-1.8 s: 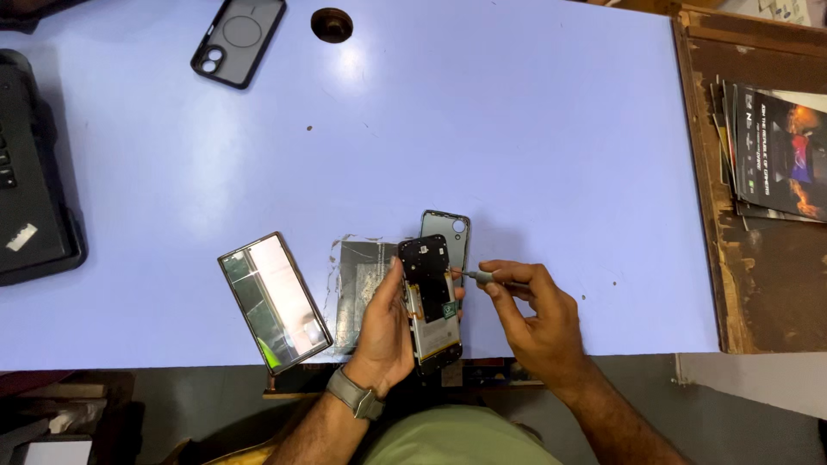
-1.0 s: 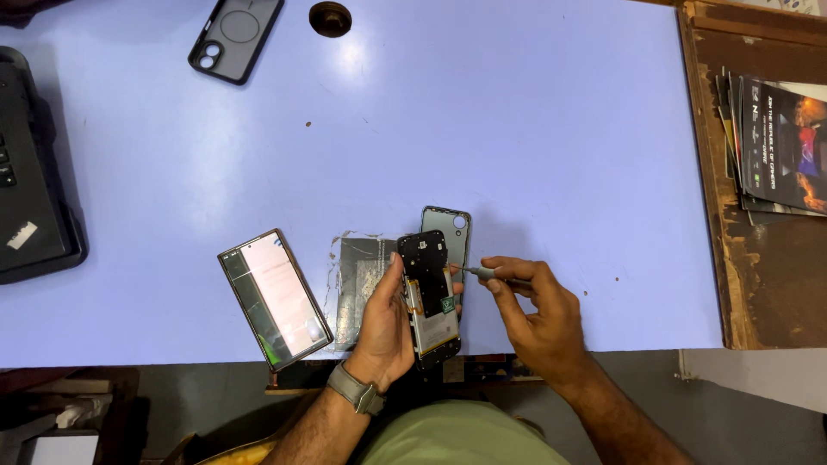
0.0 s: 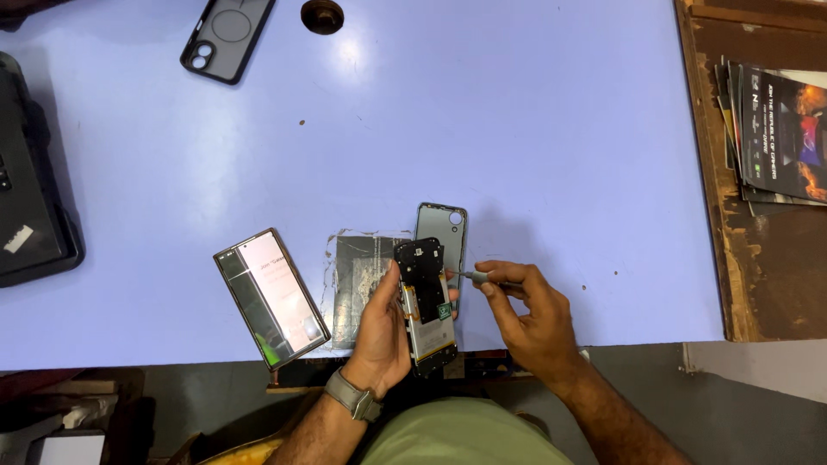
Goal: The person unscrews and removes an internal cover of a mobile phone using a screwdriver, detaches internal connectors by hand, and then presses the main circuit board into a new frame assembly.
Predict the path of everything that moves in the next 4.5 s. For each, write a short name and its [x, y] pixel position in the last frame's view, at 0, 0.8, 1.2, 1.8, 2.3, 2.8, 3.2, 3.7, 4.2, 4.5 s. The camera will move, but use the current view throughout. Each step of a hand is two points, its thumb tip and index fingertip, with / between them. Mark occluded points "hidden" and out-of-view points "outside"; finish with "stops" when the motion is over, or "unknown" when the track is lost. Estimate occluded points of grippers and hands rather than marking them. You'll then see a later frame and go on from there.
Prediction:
small gray precision screwdriver: [487, 279] [486, 280] [508, 273] [462, 272] [466, 274] [476, 260] [499, 257] [474, 282] [480, 279] [477, 276]
left hand: [387, 260]/[438, 263] [390, 262]/[439, 265] [391, 262]/[439, 262] [403, 263]/[438, 263] [397, 264]/[436, 266] [375, 263]/[423, 257] [384, 257]/[443, 257] [393, 258]/[451, 260] [409, 259]/[460, 280] [407, 257]/[452, 268]
right hand: [488, 286]/[493, 277] [487, 288]/[491, 279] [514, 276]/[521, 256] [457, 278]/[450, 260] [460, 283]/[459, 265] [465, 263]/[460, 256] [514, 255]/[508, 243] [476, 291]/[480, 278] [476, 285]/[472, 274] [471, 281]/[472, 260]

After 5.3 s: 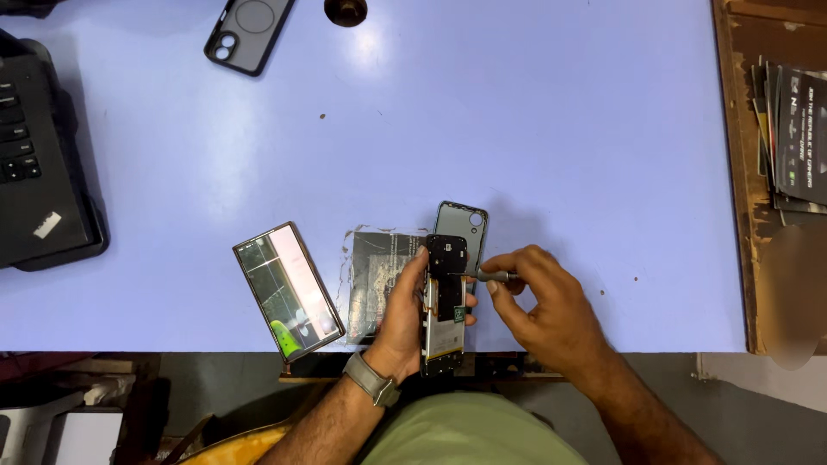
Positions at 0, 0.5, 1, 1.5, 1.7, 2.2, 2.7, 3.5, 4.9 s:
small gray precision screwdriver: [496, 276] [498, 277] [493, 284] [504, 279] [499, 276] [489, 289] [483, 291] [478, 286] [478, 284]
right hand: [491, 284]/[485, 267] [498, 287]/[496, 272] [492, 292]/[489, 278] [504, 288]/[503, 274] [497, 285]/[495, 271] [489, 298]/[484, 280] [480, 301]/[477, 283] [478, 290]/[474, 271] [484, 294]/[471, 285]

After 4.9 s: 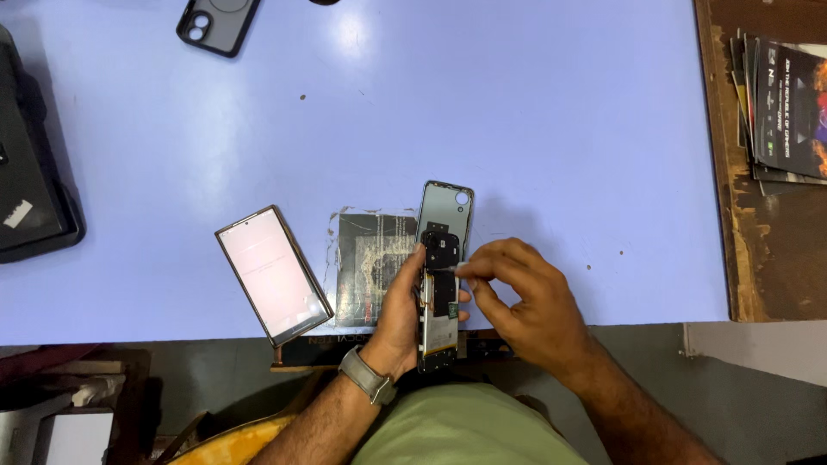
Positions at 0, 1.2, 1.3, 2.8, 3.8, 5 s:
small gray precision screwdriver: [468, 271] [477, 271] [474, 267] [506, 238] [467, 260] [477, 252]
left hand: [417, 249]/[455, 263] [429, 248]/[466, 258] [432, 248]/[464, 258] [396, 251]/[447, 249] [409, 246]/[460, 259] [415, 245]/[458, 261]
right hand: [474, 281]/[461, 272] [449, 275]/[454, 254] [448, 274]/[454, 249] [492, 238]/[483, 249] [471, 272]/[470, 257] [476, 255]/[476, 228]

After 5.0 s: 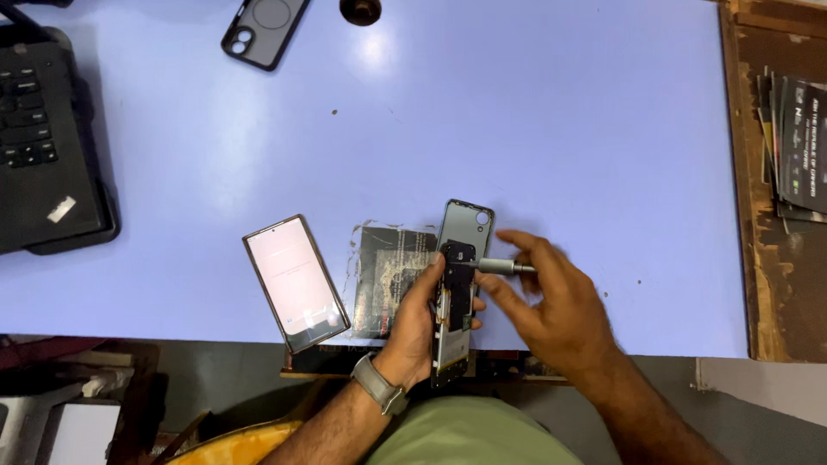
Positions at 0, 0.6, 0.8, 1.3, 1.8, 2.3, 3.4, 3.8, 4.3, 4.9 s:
right hand: [497, 269]/[497, 243] [496, 273]/[499, 244] [502, 269]/[496, 260] [510, 282]/[505, 270] [505, 284]/[501, 270] [500, 285]/[495, 272] [508, 285]/[504, 270] [503, 282]/[500, 273] [506, 286]/[501, 272] [498, 281]/[497, 266]

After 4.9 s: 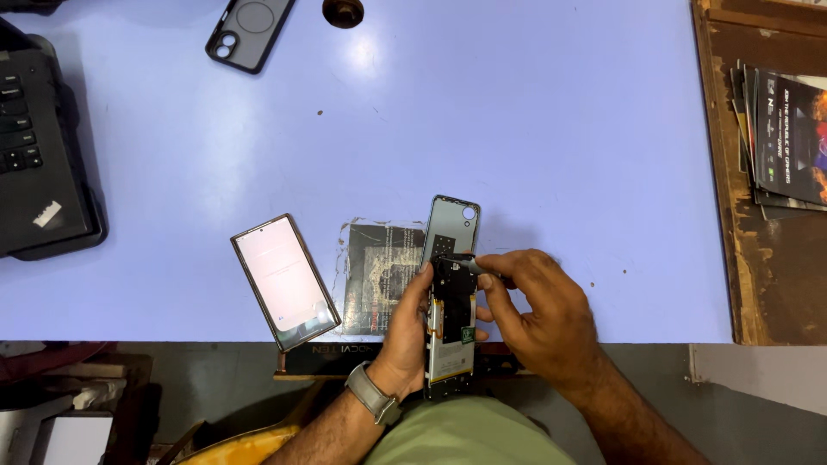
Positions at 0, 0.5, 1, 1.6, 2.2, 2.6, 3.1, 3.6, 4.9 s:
right hand: [486, 280]/[485, 265] [486, 276]/[487, 255] [484, 271]/[490, 233] [486, 270]/[484, 252] [505, 272]/[497, 257] [498, 275]/[489, 260] [501, 275]/[496, 262] [495, 283]/[487, 269] [491, 273]/[490, 250]

